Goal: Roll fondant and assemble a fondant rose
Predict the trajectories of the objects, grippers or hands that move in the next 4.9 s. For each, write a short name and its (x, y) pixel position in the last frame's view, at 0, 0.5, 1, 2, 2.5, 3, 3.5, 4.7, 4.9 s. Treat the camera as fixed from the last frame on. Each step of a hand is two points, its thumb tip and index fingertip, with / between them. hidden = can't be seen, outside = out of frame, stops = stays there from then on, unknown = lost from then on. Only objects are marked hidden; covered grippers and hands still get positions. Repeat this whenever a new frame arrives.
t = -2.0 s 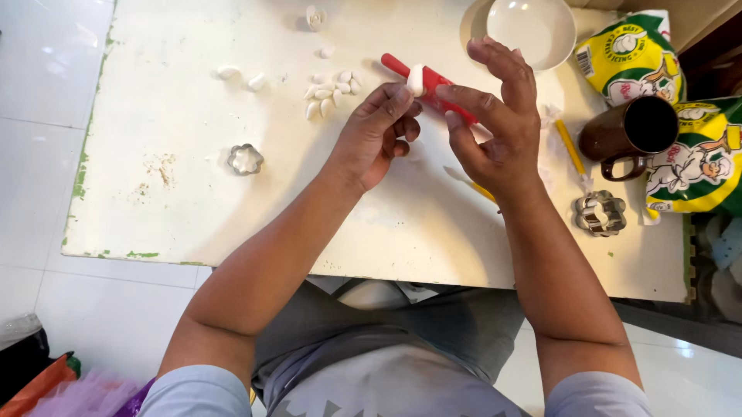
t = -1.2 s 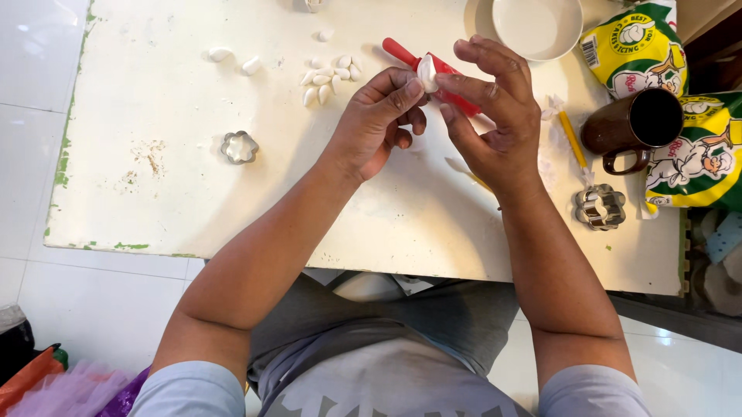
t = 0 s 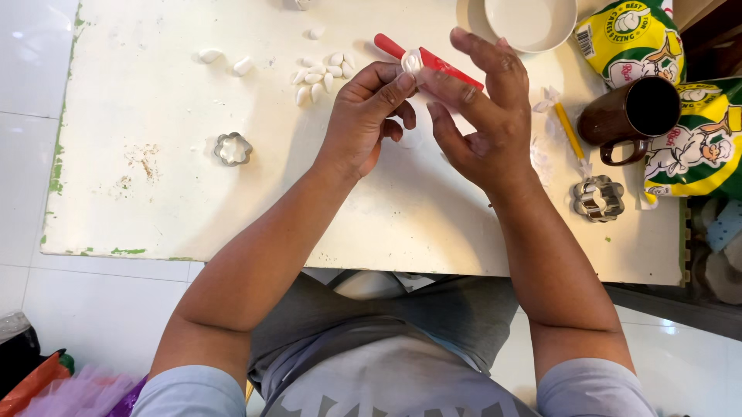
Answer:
white fondant rose: (412, 63) (406, 60) (407, 59) (405, 56) (402, 57) (378, 35) (422, 72) (440, 93) (442, 93)
round white fondant petal: (409, 138) (409, 138) (409, 138) (409, 138) (409, 138) (408, 136) (428, 118) (445, 94) (448, 94)
left hand: (410, 75)/(409, 83) (399, 68)/(405, 75) (403, 72)/(405, 80) (395, 67)/(401, 74) (395, 64)/(395, 75) (373, 47)/(375, 51) (420, 87)/(418, 73) (437, 101)/(434, 84) (431, 102)/(436, 82)
right hand: (437, 98)/(424, 75) (438, 98)/(428, 70) (429, 106)/(418, 72) (437, 101)/(419, 75) (442, 97)/(429, 74) (409, 136)/(392, 109) (429, 109)/(428, 58) (457, 79)/(456, 61) (460, 77)/(462, 61)

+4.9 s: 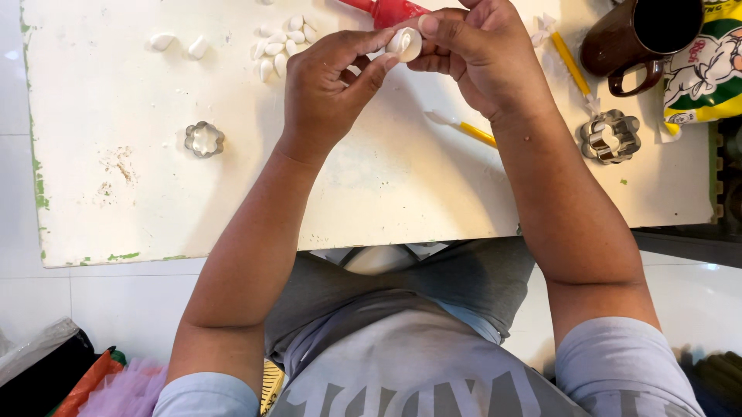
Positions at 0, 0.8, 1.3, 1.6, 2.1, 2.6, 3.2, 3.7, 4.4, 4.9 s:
white fondant rose: (403, 44) (401, 44) (368, 16) (384, 29) (387, 36) (379, 30) (373, 25) (371, 26) (358, 27) (369, 29)
round white fondant petal: (413, 44) (408, 45) (384, 11) (396, 17) (396, 27) (381, 20) hidden hidden hidden hidden
left hand: (392, 57)/(392, 32) (395, 61)/(388, 37) (363, 37)/(360, 21) (380, 50)/(373, 31) (382, 59)/(377, 32) (381, 49)/(369, 31) (377, 50)/(363, 29) (378, 51)/(361, 0) (369, 50)/(361, 28) (376, 56)/(373, 36)
right hand: (421, 22)/(423, 2) (427, 17)/outside (396, 47)/(400, 15) (397, 39)/(395, 20) (400, 40)/(397, 28) (393, 43)/(393, 23) (385, 59)/(389, 21) (388, 56)/(394, 32) (382, 61)/(384, 33) (399, 46)/(405, 22)

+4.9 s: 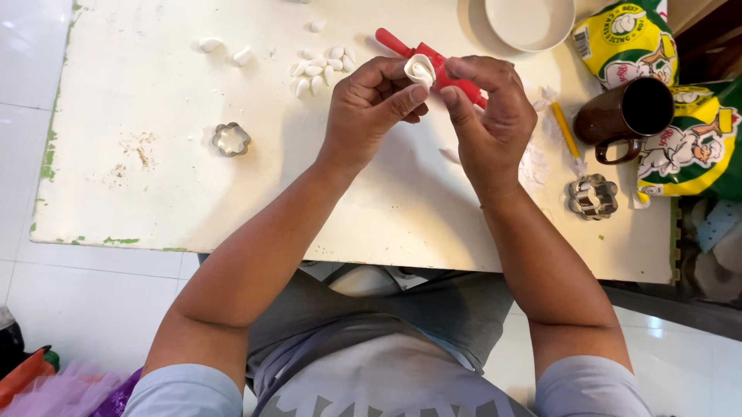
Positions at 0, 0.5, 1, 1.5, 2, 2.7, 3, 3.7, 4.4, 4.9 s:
white fondant rose: (420, 70) (416, 68) (418, 68) (433, 75) stops
right hand: (446, 88)/(454, 69) (427, 94)/(432, 78) (425, 94)/(437, 71) (433, 90)/(445, 77) (437, 95)/(449, 80) (442, 91)/(455, 72) (442, 92)/(452, 73) (443, 95)/(452, 81) (440, 91)/(454, 78) (438, 96)/(449, 82)

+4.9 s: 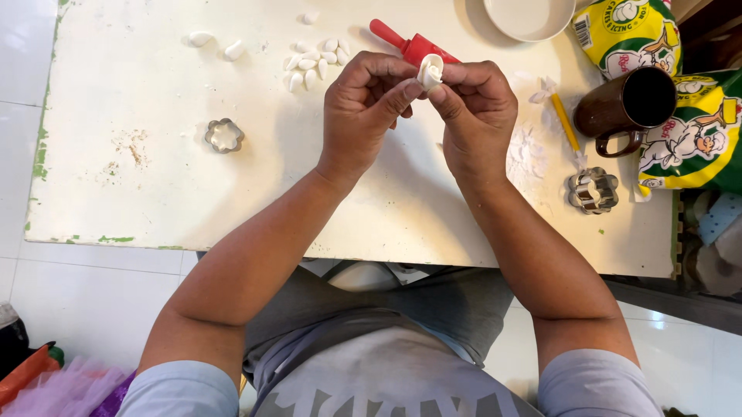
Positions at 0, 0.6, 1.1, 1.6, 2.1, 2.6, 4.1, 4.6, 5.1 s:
white fondant rose: (430, 72) (425, 64) (418, 62) (415, 60) (428, 66) (427, 64) (437, 69) stops
left hand: (418, 83)/(408, 77) (418, 83)/(418, 62) (417, 83)/(412, 65) (413, 80)/(409, 60) (419, 87)/(414, 56) (414, 80)/(412, 57) (419, 87)/(415, 83) (418, 92)/(410, 83) (417, 89)/(408, 89)
right hand: (433, 91)/(444, 76) (430, 82)/(438, 67) (435, 81)/(476, 30) (432, 86)/(476, 38) (429, 85)/(443, 61) (427, 83)/(444, 63) (443, 82)/(449, 75) (441, 85)/(449, 80) (437, 89)/(446, 80)

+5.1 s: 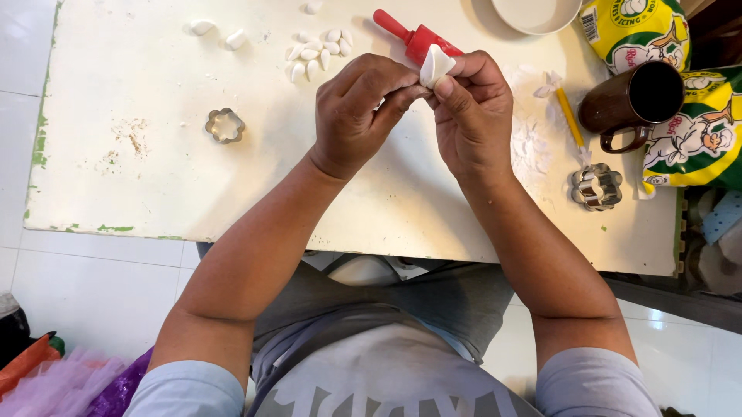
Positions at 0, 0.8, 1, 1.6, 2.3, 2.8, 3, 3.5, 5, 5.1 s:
white fondant rose: (436, 65) (436, 62) (435, 63) (431, 65) (430, 62) (428, 61) (427, 57) (424, 58) (381, 113) (381, 112)
left hand: (420, 82)/(410, 81) (421, 83)/(415, 61) (419, 84)/(412, 66) (420, 80)/(422, 63) (419, 78)/(420, 64) (419, 77)/(427, 63) (418, 74)/(426, 61) (413, 68)/(422, 57) (363, 110)/(372, 89) (339, 91)/(360, 79)
right hand: (440, 82)/(449, 73) (438, 82)/(447, 55) (434, 83)/(442, 61) (433, 83)/(456, 58) (428, 83)/(439, 58) (425, 78)/(442, 55) (425, 76)/(439, 49) (416, 73)/(430, 48) (397, 115)/(400, 95) (406, 114)/(399, 95)

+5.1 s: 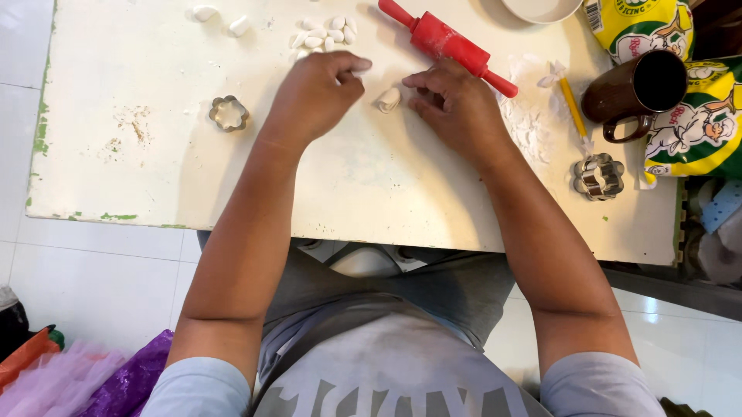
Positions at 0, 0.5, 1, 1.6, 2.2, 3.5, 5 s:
white fondant rose: (387, 100) (387, 100) (389, 103) (392, 78) (429, 55) (430, 48) (427, 96)
left hand: (347, 78)/(367, 66) (358, 37)/outside (347, 38)/outside (347, 36)/outside (416, 74)/(417, 58) (414, 77)/(413, 60) (426, 116)/(429, 83)
right hand: (412, 102)/(406, 83) (425, 96)/(394, 59) (402, 113)/(364, 71) (405, 96)/(386, 21) (426, 76)/(480, 3) (437, 70)/(480, 11) (442, 107)/(446, 7)

